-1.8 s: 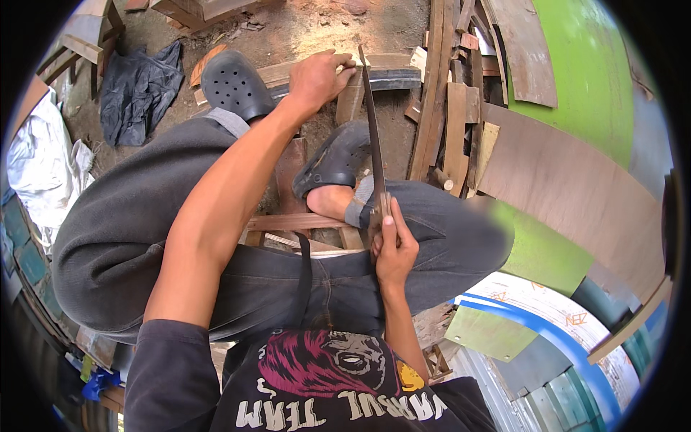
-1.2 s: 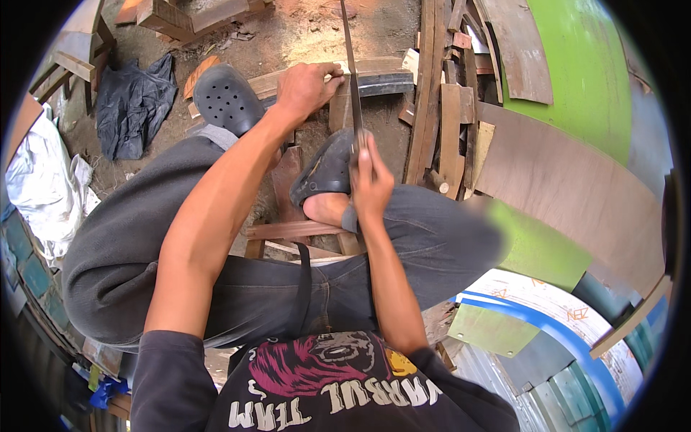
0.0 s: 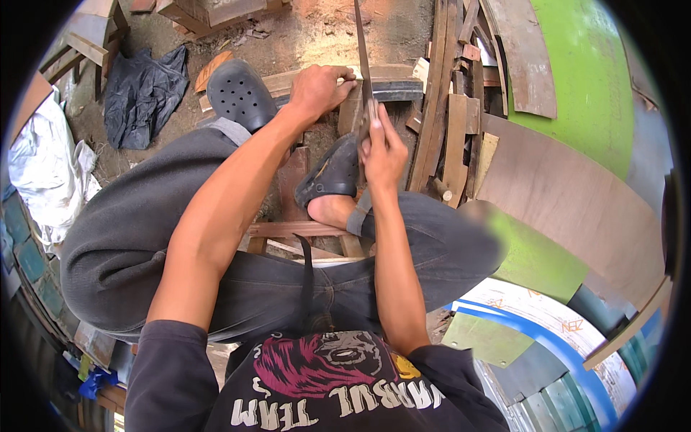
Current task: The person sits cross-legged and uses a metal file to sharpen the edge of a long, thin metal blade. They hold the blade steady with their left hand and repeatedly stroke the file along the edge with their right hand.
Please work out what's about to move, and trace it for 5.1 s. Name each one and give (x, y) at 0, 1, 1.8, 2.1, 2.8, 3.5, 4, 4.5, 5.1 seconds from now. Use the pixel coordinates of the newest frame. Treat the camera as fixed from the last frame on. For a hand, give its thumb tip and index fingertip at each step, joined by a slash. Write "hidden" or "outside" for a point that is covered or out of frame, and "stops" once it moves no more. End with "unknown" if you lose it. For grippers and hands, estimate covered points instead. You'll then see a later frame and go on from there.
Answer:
hand saw with wooden handle: (365, 70) (371, 70) (367, 131) (369, 78) (360, 78) (361, 136) (362, 144) (363, 151) (360, 114)
left hand: (354, 84)/(349, 78) (358, 84)/(354, 76) (353, 83)/(346, 78) (352, 88)/(348, 81) (350, 86)/(342, 69) (343, 83)/(334, 77) (344, 82)/(335, 77) (345, 82)/(339, 79) (349, 83)/(342, 79)
right hand: (375, 128)/(378, 115) (374, 131)/(379, 119) (375, 180)/(378, 166) (369, 136)/(374, 120) (362, 130)/(368, 113) (371, 191)/(376, 172) (373, 205)/(376, 187) (375, 212)/(376, 199) (371, 178)/(376, 163)

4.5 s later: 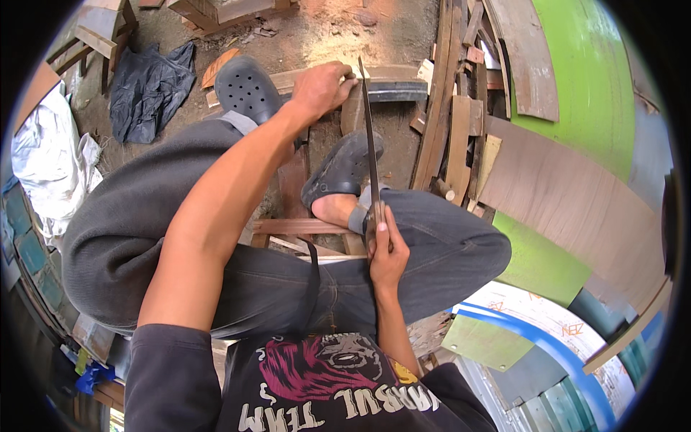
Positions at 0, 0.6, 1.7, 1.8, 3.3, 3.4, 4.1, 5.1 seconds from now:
hand saw with wooden handle: (371, 149) (370, 113) (377, 63) (374, 64) (377, 86) (376, 84) (374, 140) (374, 108)
left hand: (357, 81)/(350, 78) (360, 83)/(354, 79) (369, 87)/(363, 83) (367, 86)/(361, 82) (369, 85)/(365, 79) (367, 84)/(362, 78) (360, 82)/(353, 80) (361, 79)/(353, 76)
right hand: (381, 210)/(382, 197) (379, 177)/(383, 162) (383, 124)/(387, 116) (384, 127)/(386, 119) (380, 145)/(383, 134) (380, 147)/(382, 136) (382, 207)/(385, 192) (387, 170)/(387, 156)

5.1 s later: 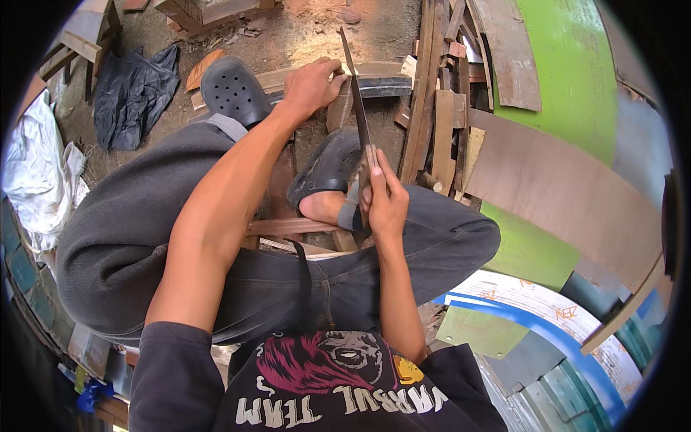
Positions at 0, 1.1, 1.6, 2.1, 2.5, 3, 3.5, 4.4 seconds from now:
hand saw with wooden handle: (358, 105) (363, 138) (362, 134) (363, 145) (357, 92) (360, 81) (361, 87) (378, 120)
right hand: (374, 166)/(373, 152) (381, 204)/(382, 189) (377, 197)/(378, 182) (373, 203)/(375, 189) (373, 154)/(374, 141) (372, 142)/(372, 128) (373, 151)/(374, 135) (374, 187)/(390, 155)

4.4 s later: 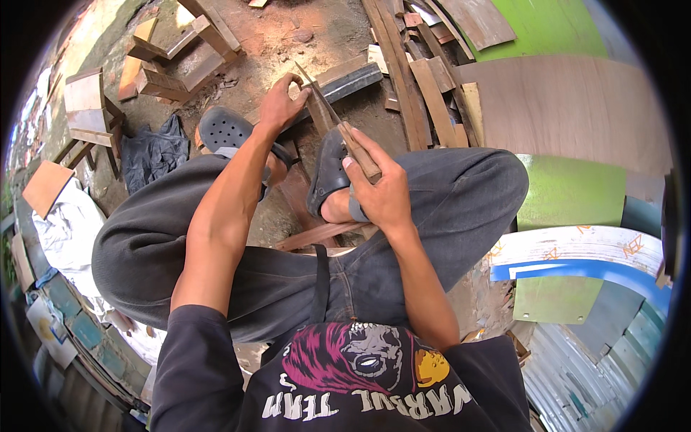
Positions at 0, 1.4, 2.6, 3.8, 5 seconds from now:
hand saw with wooden handle: (327, 106) (309, 68) (312, 101) (346, 147) (341, 142)
right hand: (350, 163)/(355, 131) (333, 112)/(333, 84) (347, 160)/(343, 123) (381, 220)/(379, 183) (381, 213)/(378, 176)

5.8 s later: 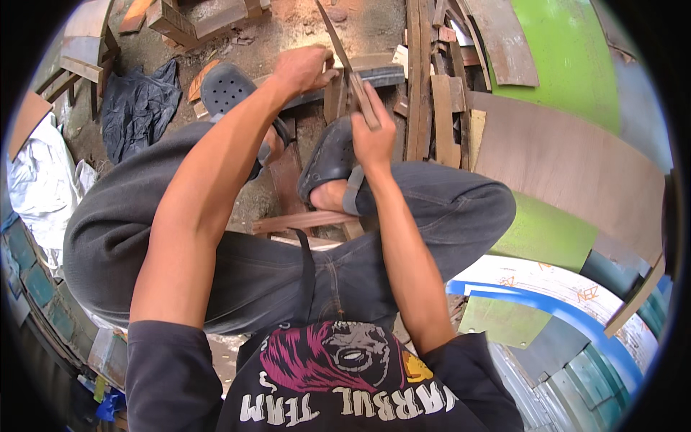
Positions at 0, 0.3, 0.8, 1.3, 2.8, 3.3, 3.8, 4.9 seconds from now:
hand saw with wooden handle: (341, 54) (354, 118) (363, 136) (338, 40) (358, 72) (363, 100) (364, 115) (369, 135)
right hand: (358, 121)/(365, 92) (371, 192)/(381, 159) (377, 199)/(384, 164) (345, 89)/(356, 61) (374, 145)/(381, 113) (382, 172)/(389, 140) (382, 186)/(391, 155) (383, 215)/(394, 181)

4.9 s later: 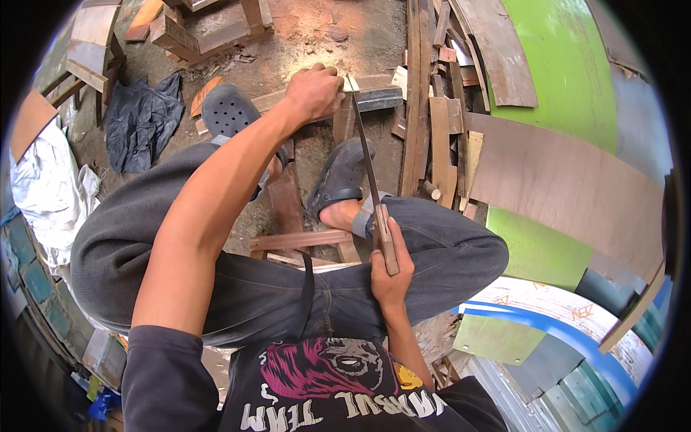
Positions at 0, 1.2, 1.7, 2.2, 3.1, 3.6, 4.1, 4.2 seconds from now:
hand saw with wooden handle: (367, 160) (364, 82) (360, 109) (369, 152) (359, 124) (364, 136) (355, 74) (356, 92)
right hand: (378, 239)/(389, 207) (377, 160)/(386, 130) (377, 184)/(386, 153) (384, 221)/(392, 192) (371, 197)/(381, 164) (378, 217)/(387, 186) (362, 137)/(373, 105) (364, 161)/(376, 127)

